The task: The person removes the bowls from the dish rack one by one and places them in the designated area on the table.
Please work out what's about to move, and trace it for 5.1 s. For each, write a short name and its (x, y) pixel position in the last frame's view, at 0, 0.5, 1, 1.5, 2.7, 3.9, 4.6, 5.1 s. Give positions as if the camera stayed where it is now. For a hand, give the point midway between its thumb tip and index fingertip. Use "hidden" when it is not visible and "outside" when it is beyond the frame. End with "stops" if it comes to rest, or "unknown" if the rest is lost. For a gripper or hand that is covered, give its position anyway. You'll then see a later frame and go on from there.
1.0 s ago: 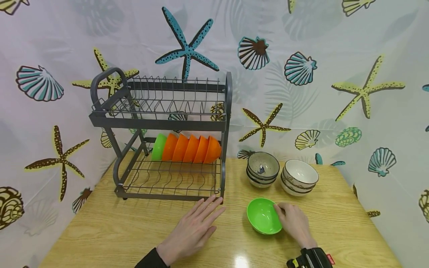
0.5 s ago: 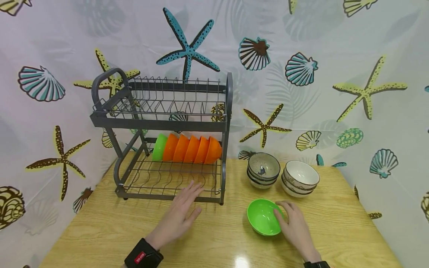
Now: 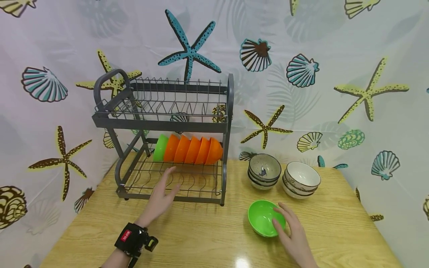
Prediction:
green plastic bowl: (160, 148) (160, 148) (160, 148) (160, 148) (161, 147) (151, 145) (165, 154) (182, 166)
left hand: (181, 173) (167, 158) (161, 148) (162, 144) (163, 144) (149, 144) (164, 159) (183, 176)
right hand: (271, 210) (262, 220) (251, 227) (247, 231) (247, 232) (251, 228) (248, 209) (244, 196)

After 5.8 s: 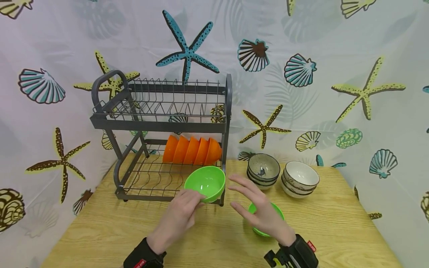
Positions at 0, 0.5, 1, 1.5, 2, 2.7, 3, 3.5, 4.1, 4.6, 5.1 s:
green plastic bowl: (205, 185) (213, 190) (231, 193) (256, 202) (266, 208) (268, 215) stops
left hand: (207, 200) (213, 207) (218, 206) (210, 206) (208, 207) (208, 207) (206, 207) (201, 200) (181, 173) (174, 162) (165, 154)
right hand: (230, 192) (225, 204) (238, 206) (261, 218) (270, 222) (271, 229) (271, 229) (267, 227) (265, 225) stops

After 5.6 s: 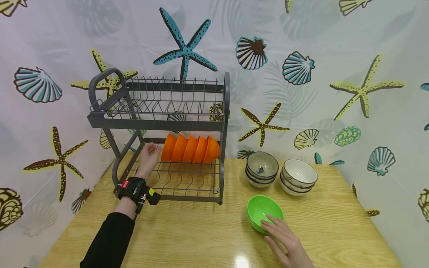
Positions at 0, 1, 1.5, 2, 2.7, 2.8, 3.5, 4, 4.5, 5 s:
orange plastic bowl: (168, 147) (170, 147) (169, 147) (168, 147) (163, 146) (163, 147) (163, 149) (169, 152) (178, 158) (198, 168)
left hand: (161, 145) (171, 143) (169, 143) (167, 143) (162, 145) (162, 145) (163, 152) (172, 160) (184, 170) (199, 183)
right hand: (261, 226) (261, 228) (261, 230) (261, 228) (264, 223) (265, 223) (271, 211) (277, 198) (275, 188) (266, 177)

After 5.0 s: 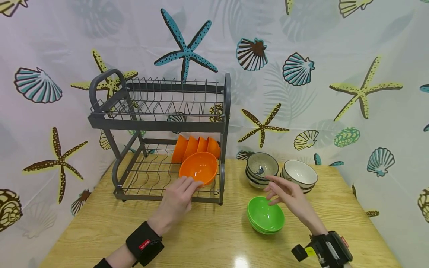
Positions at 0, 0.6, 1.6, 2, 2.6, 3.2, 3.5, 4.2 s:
orange plastic bowl: (199, 169) (221, 183) (236, 193) (248, 193) (278, 193) (304, 204) (310, 210) (309, 219)
left hand: (200, 183) (220, 199) (232, 207) (235, 208) (227, 203) unknown
right hand: (266, 178) (245, 175) (244, 180) (256, 180) (284, 182) (308, 193) (313, 200) (313, 207)

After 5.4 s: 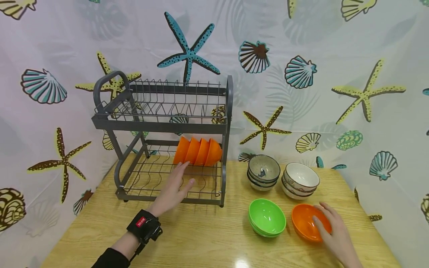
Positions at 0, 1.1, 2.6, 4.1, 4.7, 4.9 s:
orange plastic bowl: (181, 150) (181, 150) (181, 150) (196, 149) (212, 164) (222, 172)
left hand: (194, 169) (178, 150) (179, 149) (190, 150) (209, 176) (216, 186)
right hand: (308, 206) (280, 209) (274, 210) (278, 199) (265, 192) (258, 189)

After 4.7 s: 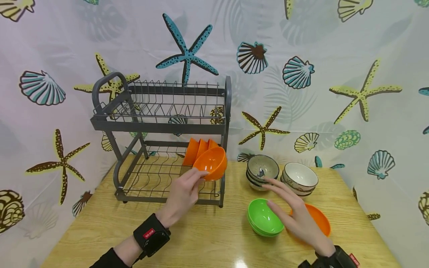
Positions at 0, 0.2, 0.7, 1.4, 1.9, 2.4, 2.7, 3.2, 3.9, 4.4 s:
orange plastic bowl: (210, 164) (220, 173) (231, 183) (254, 188) (292, 197) (311, 212) (313, 219) stops
left hand: (208, 176) (215, 186) (225, 196) (224, 194) (211, 191) (204, 188) (203, 188) (201, 186) (198, 169) (195, 159)
right hand: (264, 192) (257, 188) (241, 192) (265, 201) (298, 216) (314, 229) (316, 236) (309, 234) (287, 223) (272, 224)

